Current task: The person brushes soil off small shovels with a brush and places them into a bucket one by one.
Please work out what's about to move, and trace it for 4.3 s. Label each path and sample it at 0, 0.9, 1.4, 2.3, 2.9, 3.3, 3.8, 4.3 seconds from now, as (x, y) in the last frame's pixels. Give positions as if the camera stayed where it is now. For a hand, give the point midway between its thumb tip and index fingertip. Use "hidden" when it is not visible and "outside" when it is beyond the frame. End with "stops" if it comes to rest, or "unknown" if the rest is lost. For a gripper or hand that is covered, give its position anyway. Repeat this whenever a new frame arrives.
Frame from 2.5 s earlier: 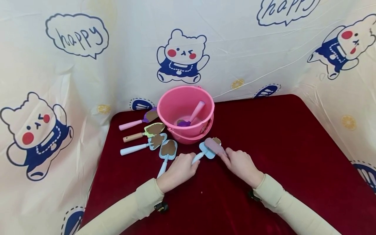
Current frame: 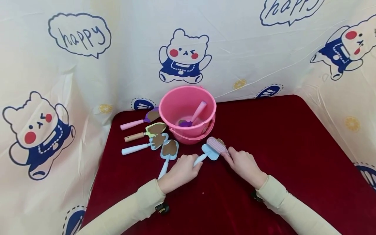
pink scrubbing brush: (220, 148) (222, 147) (222, 148) (217, 153) (216, 150) (219, 149) (223, 145) (234, 137)
right hand: (222, 159) (224, 157) (224, 158) (221, 160) (220, 158) (222, 158) (225, 154) (238, 149)

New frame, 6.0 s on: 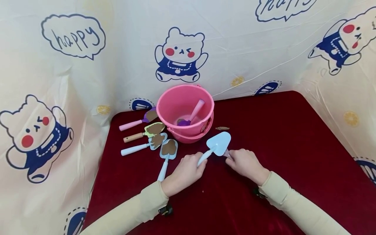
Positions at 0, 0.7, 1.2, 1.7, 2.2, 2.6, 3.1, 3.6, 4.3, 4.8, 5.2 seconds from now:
pink scrubbing brush: (227, 154) (228, 149) (230, 142) (230, 143) (230, 143) (228, 147) (230, 142) (227, 143) (225, 146) (226, 149) (226, 149)
light blue pointed shovel: (214, 148) (213, 147) (212, 147) (210, 148) (210, 146) (210, 146) (207, 145) (189, 116) (184, 114) (173, 116) (177, 118)
left hand: (198, 163) (198, 163) (197, 162) (196, 163) (195, 161) (195, 161) (192, 159) (170, 129) (168, 115) (169, 113) (166, 109)
right hand: (227, 160) (226, 157) (229, 153) (232, 154) (231, 154) (228, 156) (229, 153) (228, 152) (228, 155) stops

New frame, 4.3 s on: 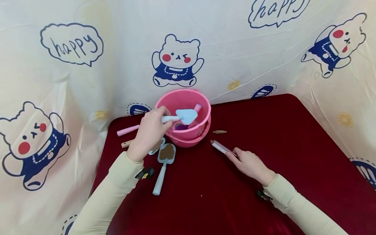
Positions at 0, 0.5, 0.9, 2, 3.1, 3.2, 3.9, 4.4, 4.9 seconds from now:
light blue pointed shovel: (182, 117) (171, 119) (175, 121) (169, 120) (184, 119) stops
light blue square shovel: (165, 161) (165, 161) (165, 161) (165, 161) (165, 161) (165, 161) (165, 161) (166, 160) (180, 163)
left hand: (165, 119) (166, 117) (163, 113) (159, 106) (154, 155) (156, 162) (155, 175) (153, 175) (164, 177)

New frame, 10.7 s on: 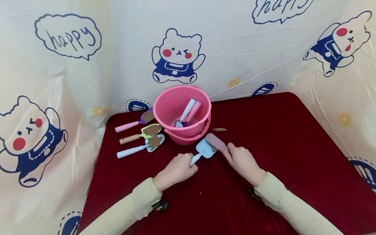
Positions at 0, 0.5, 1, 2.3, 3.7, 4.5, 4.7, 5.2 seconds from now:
pink scrubbing brush: (219, 144) (216, 145) (214, 147) (220, 143) (215, 148) (224, 140) (225, 143) (220, 152)
right hand: (220, 154) (218, 155) (217, 156) (222, 153) (218, 156) (228, 150) (228, 153) (221, 160)

